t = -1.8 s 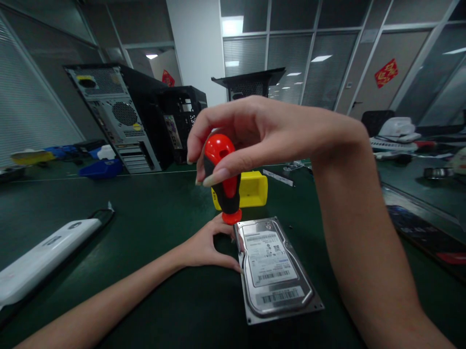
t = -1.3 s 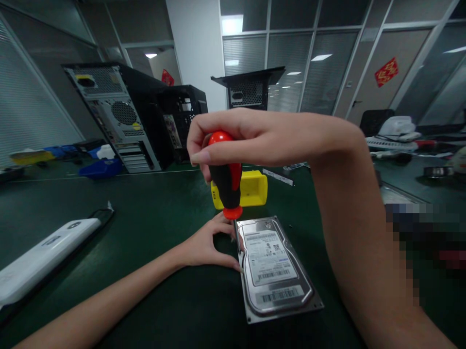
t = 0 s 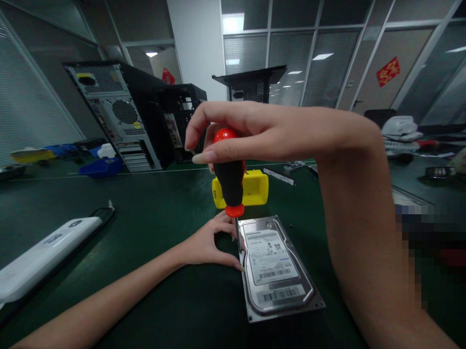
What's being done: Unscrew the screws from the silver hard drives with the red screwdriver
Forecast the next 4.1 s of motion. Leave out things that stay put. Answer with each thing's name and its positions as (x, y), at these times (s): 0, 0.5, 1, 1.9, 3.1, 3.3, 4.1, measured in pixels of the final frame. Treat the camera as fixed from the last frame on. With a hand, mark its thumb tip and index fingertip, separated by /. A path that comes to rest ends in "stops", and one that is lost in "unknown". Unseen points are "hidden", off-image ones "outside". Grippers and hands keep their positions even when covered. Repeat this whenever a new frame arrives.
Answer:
left hand: (243, 273)/(242, 250) (245, 258)/(242, 249) (241, 239)/(240, 242) (241, 253)/(249, 247) (231, 220)/(221, 244) (232, 221)/(223, 245) (238, 250)/(245, 236)
right hand: (206, 159)/(186, 151) (203, 161)/(187, 169) (206, 156)/(199, 145) (209, 152)/(181, 153) (214, 149)/(212, 156) (217, 154)/(207, 151) (209, 164)/(201, 164)

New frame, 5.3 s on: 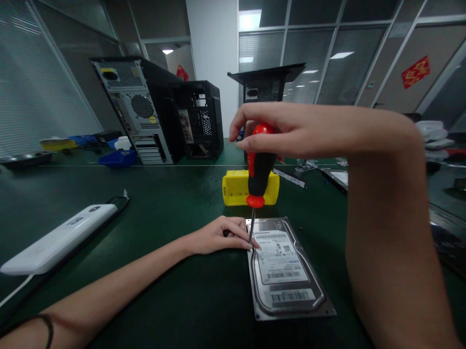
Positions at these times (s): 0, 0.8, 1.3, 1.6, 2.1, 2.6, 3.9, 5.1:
red and black screwdriver: (258, 180) (251, 180) (252, 184) (250, 186) (250, 184) (251, 185) (254, 183) (258, 184)
left hand: (251, 247)/(260, 248) (249, 247)/(256, 246) (247, 233)/(252, 238) (245, 263)/(254, 245) (247, 267)/(260, 250) stops
right hand: (243, 147)/(232, 141) (230, 152)/(230, 156) (229, 159)/(226, 161) (230, 160)/(225, 158) (232, 161)/(217, 152) (240, 157)/(214, 138) (236, 152)/(226, 142) (241, 160)/(216, 143)

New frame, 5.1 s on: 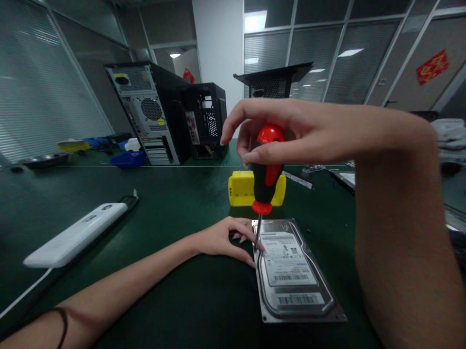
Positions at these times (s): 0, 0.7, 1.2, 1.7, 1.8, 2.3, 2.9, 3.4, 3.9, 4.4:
right hand: (249, 160)/(224, 144) (245, 144)/(227, 143) (234, 144)/(224, 157) (228, 143)/(224, 147) (232, 143)/(220, 137) (228, 151)/(228, 160) (241, 151)/(208, 136) (234, 150)/(215, 134) (230, 152)/(227, 140) (231, 160)/(226, 158)

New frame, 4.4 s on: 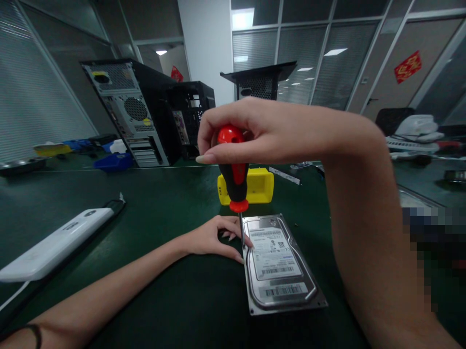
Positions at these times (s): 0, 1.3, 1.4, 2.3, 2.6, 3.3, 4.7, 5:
right hand: (207, 160)/(206, 158) (223, 161)/(204, 137) (226, 163)/(201, 141) (222, 154)/(186, 151) (207, 143)/(196, 154) (219, 138)/(206, 145) (217, 159)/(216, 156) (221, 164)/(210, 154)

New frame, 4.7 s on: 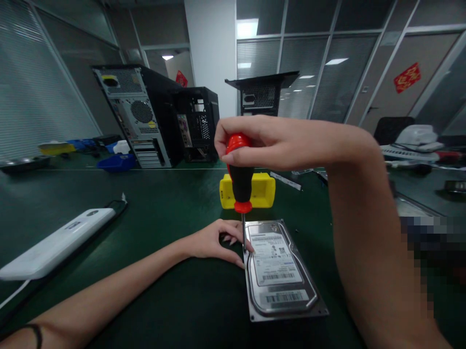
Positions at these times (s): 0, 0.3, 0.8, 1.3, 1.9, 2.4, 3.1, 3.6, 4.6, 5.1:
left hand: (243, 269)/(255, 251) (243, 269)/(255, 251) (243, 268)/(255, 251) (245, 268)/(255, 251) (243, 268)/(255, 251) (243, 267)/(254, 251) (246, 257)/(252, 248) (248, 248)/(248, 243) (247, 251)/(254, 249) (247, 258)/(256, 249)
right hand: (224, 164)/(222, 161) (228, 169)/(217, 159) (227, 165)/(214, 155) (238, 161)/(216, 145) (225, 164)/(200, 157) (220, 157)/(220, 142) (224, 170)/(197, 155) (218, 169)/(209, 149) (210, 168)/(221, 163) (211, 174)/(229, 163)

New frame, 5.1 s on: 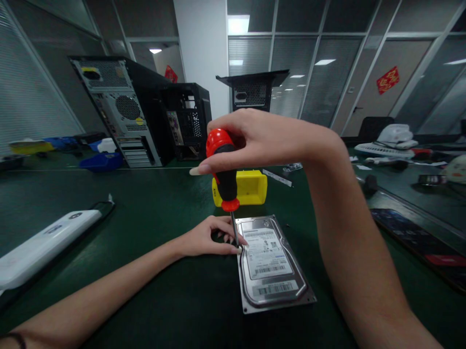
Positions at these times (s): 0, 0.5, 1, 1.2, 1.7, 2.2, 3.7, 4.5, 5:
red and black screwdriver: (227, 185) (215, 189) (288, 140) (301, 182) (308, 210) (304, 215) (297, 215) stops
left hand: (239, 255)/(248, 246) (241, 254)/(243, 248) (241, 260)/(247, 245) (240, 258)/(243, 249) (240, 254)/(241, 250) (240, 254)/(241, 250) (239, 242)/(239, 246) (235, 236)/(240, 248) (235, 232)/(239, 249)
right hand: (201, 172)/(220, 161) (200, 188)/(210, 179) (289, 132)/(289, 127) (298, 195)/(305, 178) (309, 221)/(299, 211) (301, 230)/(295, 220) (289, 240)/(280, 238) (291, 259)/(277, 249) (290, 255)/(278, 246)

